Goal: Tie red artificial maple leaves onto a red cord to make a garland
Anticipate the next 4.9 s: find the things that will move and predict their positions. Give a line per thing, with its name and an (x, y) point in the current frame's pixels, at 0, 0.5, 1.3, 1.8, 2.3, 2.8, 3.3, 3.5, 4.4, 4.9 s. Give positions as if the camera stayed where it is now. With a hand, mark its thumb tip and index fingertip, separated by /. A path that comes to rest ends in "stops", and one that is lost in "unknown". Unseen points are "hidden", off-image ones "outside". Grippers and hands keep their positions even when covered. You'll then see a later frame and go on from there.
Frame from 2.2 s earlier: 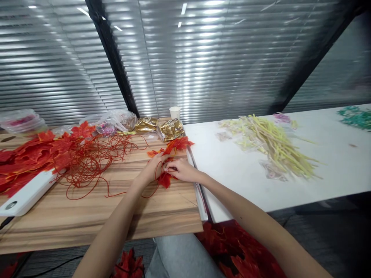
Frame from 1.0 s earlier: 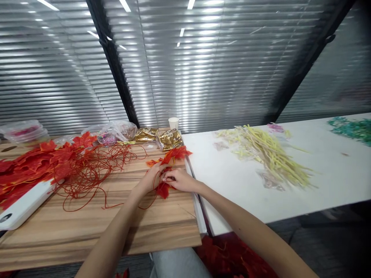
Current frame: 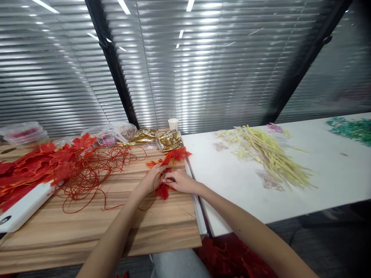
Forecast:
tangled red cord: (93, 173) (93, 172) (93, 171) (94, 171) (94, 170) (94, 170) (95, 171) stops
red artificial maple leaf: (157, 163) (156, 163) (156, 163) (157, 163) (157, 162) (157, 162) (157, 162) (157, 162) (158, 163) (161, 154)
left hand: (167, 177)/(173, 169) (166, 176)/(173, 170) (165, 177)/(173, 169) (166, 177)/(173, 170) (167, 177)/(174, 169) (166, 177)/(174, 169) (166, 177)/(173, 170) (167, 177)/(174, 170) (167, 175)/(174, 169) (163, 165)/(167, 163)

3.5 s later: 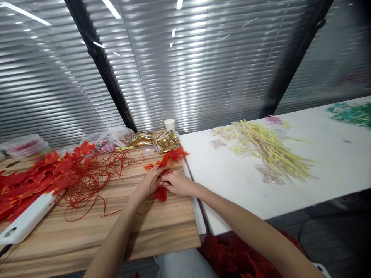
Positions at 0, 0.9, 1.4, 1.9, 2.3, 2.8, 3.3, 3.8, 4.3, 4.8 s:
tangled red cord: (92, 178) (96, 178) (94, 178) (93, 179) (89, 179) (88, 180) (83, 183) (82, 184) (81, 183) (85, 182)
red artificial maple leaf: (161, 193) (162, 193) (160, 188) (161, 187) (163, 187) (164, 177) (157, 176) (155, 173) (155, 177) (155, 180)
red artificial maple leaf: (154, 165) (156, 165) (158, 156) (154, 158) (153, 158) (147, 159) (145, 156) (138, 153) (139, 155) (141, 156)
left hand: (165, 179)/(171, 171) (165, 177)/(172, 170) (160, 168)/(165, 165) (157, 162)/(151, 155) (163, 164)/(164, 160) (162, 164)/(157, 155) (150, 159)/(152, 159) (148, 161)/(149, 163) (151, 158)/(151, 157) (159, 161)/(157, 162)
right hand: (165, 184)/(164, 188) (165, 184)/(165, 188) (164, 178)/(163, 182) (165, 175)/(161, 177) (167, 172)/(161, 172) (172, 164)/(165, 163) (173, 167)/(162, 164) (171, 168)/(161, 162) (165, 175)/(162, 179) (162, 177)/(161, 180)

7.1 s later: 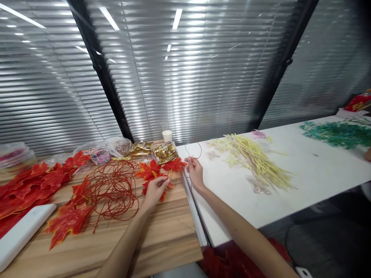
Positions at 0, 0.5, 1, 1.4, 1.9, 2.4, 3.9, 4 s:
red artificial maple leaf: (154, 185) (156, 187) (161, 190) (155, 190) (163, 186) (164, 187) (162, 191) (163, 192)
left hand: (171, 180)/(171, 181) (149, 169)/(150, 171) (164, 176)/(165, 173) (172, 180)/(170, 177) (167, 177)/(165, 175) (165, 176)/(164, 175) (169, 178)/(169, 178) (169, 178)/(169, 177)

